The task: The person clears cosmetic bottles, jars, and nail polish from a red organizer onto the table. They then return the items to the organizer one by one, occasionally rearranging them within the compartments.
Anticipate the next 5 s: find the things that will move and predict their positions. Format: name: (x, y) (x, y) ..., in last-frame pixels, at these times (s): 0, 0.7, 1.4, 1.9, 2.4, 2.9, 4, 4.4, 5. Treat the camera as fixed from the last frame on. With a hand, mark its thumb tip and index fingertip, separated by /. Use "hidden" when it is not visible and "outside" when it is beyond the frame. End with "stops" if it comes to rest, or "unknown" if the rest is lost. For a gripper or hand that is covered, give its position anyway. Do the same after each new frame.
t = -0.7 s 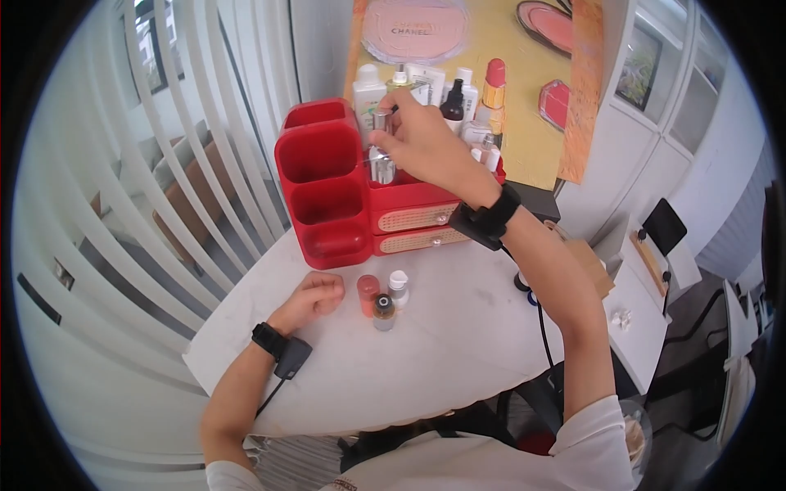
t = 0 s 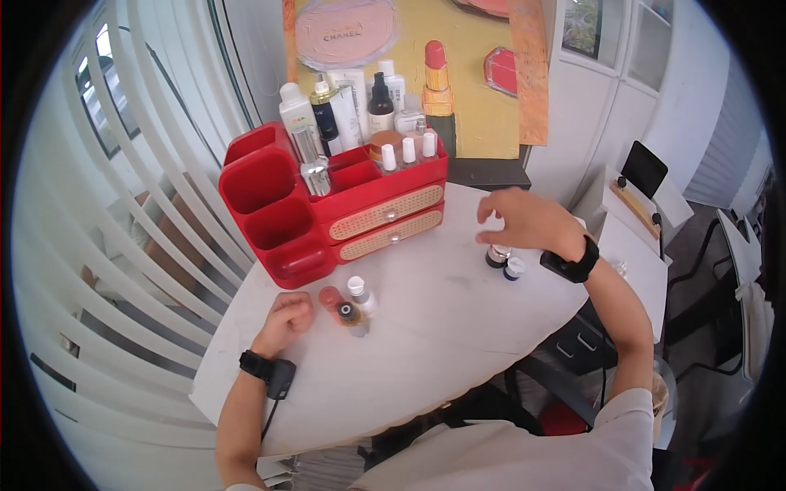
dark jar with silver lid: (497, 255) (390, 175) (345, 177) stops
small blue jar with white lid: (513, 269) (513, 269) (513, 269) (513, 269) (506, 271) (387, 120) (365, 136) stops
right hand: (482, 234)/(492, 218) (390, 177)/(402, 160) (347, 179)/(350, 173) (480, 274)/(477, 248) (508, 278)/(502, 255) (385, 117)/(390, 98) (363, 317)/(314, 282) (362, 334)/(322, 313) (352, 336)/(334, 323)

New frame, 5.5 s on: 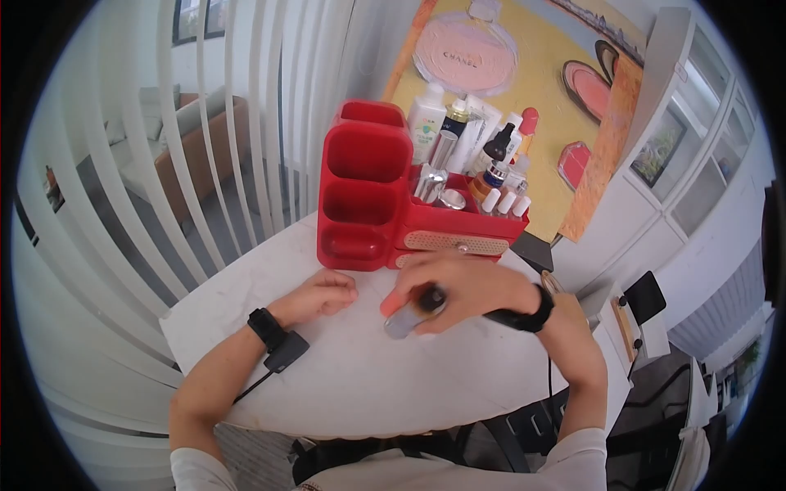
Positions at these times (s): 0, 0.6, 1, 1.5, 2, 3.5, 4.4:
coral red bottle: (393, 302) hidden hidden hidden hidden (463, 153) (446, 163)
frosted bottle with black cap: (415, 311) (481, 139) (473, 159) (466, 167) (465, 147) (435, 131) hidden
small white bottle: hidden (480, 176) (463, 178) (466, 179) (469, 179) (475, 176) (463, 172)
left hand: (355, 294)/(347, 302) (353, 295)/(342, 303) (355, 295)/(345, 303) (354, 295)/(347, 303) (352, 293)/(343, 303) (440, 130)/(427, 117) (432, 138)/(441, 137)
right hand: (426, 331)/(406, 306) (472, 159)/(473, 137) (461, 177)/(463, 151) (455, 187)/(455, 160) (456, 170)/(459, 139) (473, 162)/(460, 140) (470, 166)/(459, 146)

